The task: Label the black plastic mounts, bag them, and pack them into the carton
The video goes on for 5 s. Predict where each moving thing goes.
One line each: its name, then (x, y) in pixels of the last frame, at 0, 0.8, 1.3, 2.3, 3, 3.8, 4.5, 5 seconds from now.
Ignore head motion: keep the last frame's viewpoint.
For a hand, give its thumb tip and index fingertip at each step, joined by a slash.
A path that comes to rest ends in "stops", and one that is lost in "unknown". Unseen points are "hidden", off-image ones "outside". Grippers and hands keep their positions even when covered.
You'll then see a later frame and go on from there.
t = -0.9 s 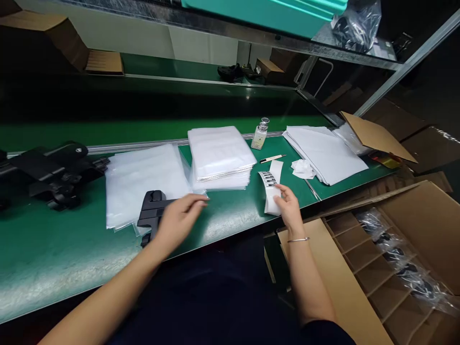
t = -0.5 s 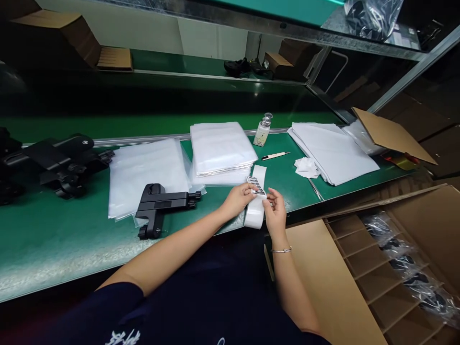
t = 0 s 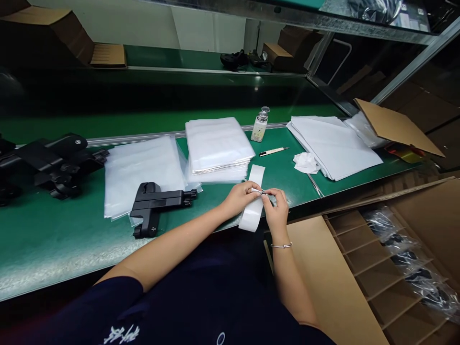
white label backing strip: (252, 199) (258, 182) (266, 177) stops
black plastic mount: (157, 203) (165, 203) (193, 215) (194, 215) (197, 214) (196, 203) (221, 190) (240, 187)
clear plastic bag: hidden hidden hidden hidden hidden (160, 206) (167, 199) (176, 193)
small barcode label: (262, 192) (263, 185) (180, 211) (176, 215) (168, 214) (176, 213) (218, 196) hidden
left hand: (260, 194)/(260, 193) (190, 176)/(200, 169) (166, 208)/(174, 198) (162, 208)/(171, 197) (164, 227)/(173, 221) (142, 205)/(153, 197) (191, 229)/(196, 209) (167, 203)/(171, 206)
right hand: (264, 195)/(265, 192) (266, 188)/(267, 187) (184, 203)/(188, 210) (181, 207)/(184, 213) (192, 214)/(186, 197) (201, 216)/(175, 215) (231, 211)/(224, 199) (244, 198)/(241, 189)

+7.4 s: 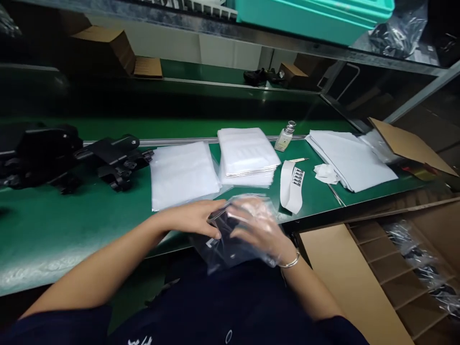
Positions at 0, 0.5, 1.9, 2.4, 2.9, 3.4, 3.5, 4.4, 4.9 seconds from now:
black plastic mount: (229, 228) (281, 252) hidden hidden hidden (361, 234) stops
black plastic mount: outside outside outside outside (163, 209) (223, 217) (226, 215) (237, 213) (241, 215)
clear plastic bag: (237, 233) (283, 240) hidden hidden hidden (363, 235) stops
right hand: (246, 225)/(239, 208) (278, 260)/(278, 248) unknown

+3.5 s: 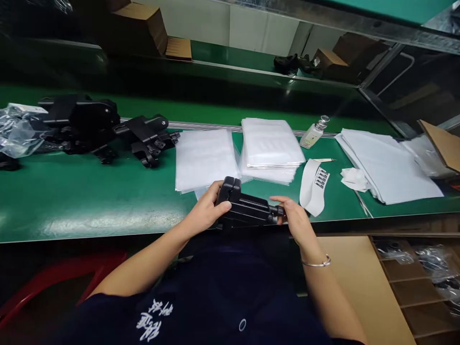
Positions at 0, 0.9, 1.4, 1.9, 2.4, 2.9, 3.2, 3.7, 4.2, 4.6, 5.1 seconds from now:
black plastic mount: (243, 206) (254, 206) (258, 209) (239, 213) (230, 208) (229, 203) (238, 202) (239, 197) (234, 199) (221, 179) (252, 199)
left hand: (234, 201)/(232, 186) (244, 209)/(241, 187) (238, 216)/(246, 203) (227, 206)/(231, 189) (217, 206)/(215, 188) (215, 197)/(216, 183) (216, 187)/(223, 184) (223, 194)/(221, 178) (215, 186)/(219, 178) (198, 169)/(211, 173) (242, 206)/(240, 169)
right hand: (284, 200)/(269, 198) (287, 212)/(281, 204) (287, 212)/(287, 203) (277, 221)/(269, 210) (263, 219)/(260, 206) (268, 208)/(262, 199) (265, 203)/(263, 206) (268, 193)/(261, 198) (262, 197)/(258, 194) (234, 232)/(223, 221) (270, 193)/(257, 194)

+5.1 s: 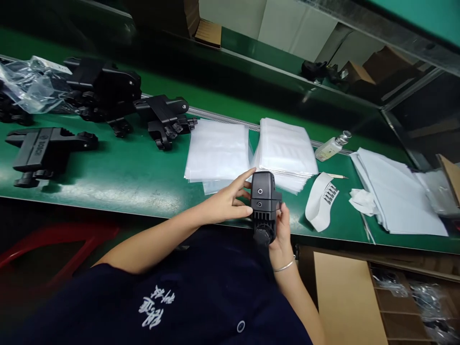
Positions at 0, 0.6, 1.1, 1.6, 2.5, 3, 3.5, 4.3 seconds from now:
white label backing strip: (321, 201) (321, 201) (321, 201) (321, 201) (310, 199) (308, 202) (309, 194) (311, 205)
black plastic mount: (264, 203) (265, 209) (252, 203) (237, 200) (238, 186) (238, 186) (235, 187) (240, 196)
small barcode label: hidden hidden hidden hidden (318, 203) (323, 209) (319, 199) (245, 198)
left hand: (256, 209)/(257, 170) (237, 224)/(249, 182) (231, 187)/(239, 197) (237, 175)/(241, 183) (324, 205)/(322, 193) (321, 206)/(319, 203) (243, 173)/(248, 164) (234, 192)/(242, 184)
right hand: (281, 200)/(267, 198) (287, 227)/(288, 199) (275, 208)/(276, 201) (285, 214)/(289, 195) (317, 214)/(321, 205) (321, 216)/(317, 214) (316, 209)/(317, 202) (250, 193)/(251, 201)

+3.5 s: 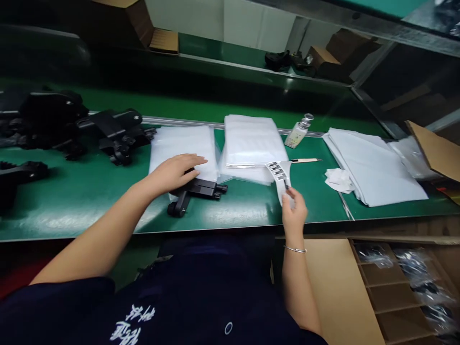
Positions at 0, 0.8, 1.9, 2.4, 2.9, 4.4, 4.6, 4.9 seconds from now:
white label backing strip: (282, 182) (283, 192) stops
black plastic mount: (193, 189) (200, 196) (204, 196) (205, 195) (202, 197) hidden hidden (218, 220)
clear plastic bag: hidden hidden hidden hidden (178, 187) (209, 194) (202, 191) (201, 186)
small barcode label: (287, 185) (209, 198) (210, 199) (211, 197) (212, 194) hidden hidden (227, 219)
left hand: (203, 173)/(210, 163) (198, 195)/(207, 185) (198, 212)/(209, 205) (206, 213)/(215, 202) (171, 189)/(185, 184) (230, 219)/(237, 199) (222, 203)/(226, 197) (212, 198)/(213, 202)
right hand: (285, 196)/(287, 189) (214, 192)/(216, 200) (225, 199)/(224, 182) (226, 199)/(225, 183) (223, 201)/(216, 193) unknown

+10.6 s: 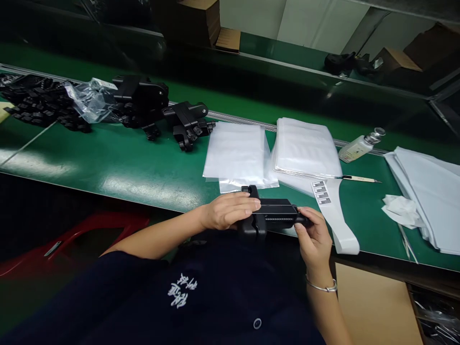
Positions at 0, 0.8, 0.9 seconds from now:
black plastic mount: (267, 215) (258, 209) (258, 209)
left hand: (250, 232)/(242, 216) (248, 201)/(245, 183) (247, 199)/(246, 182)

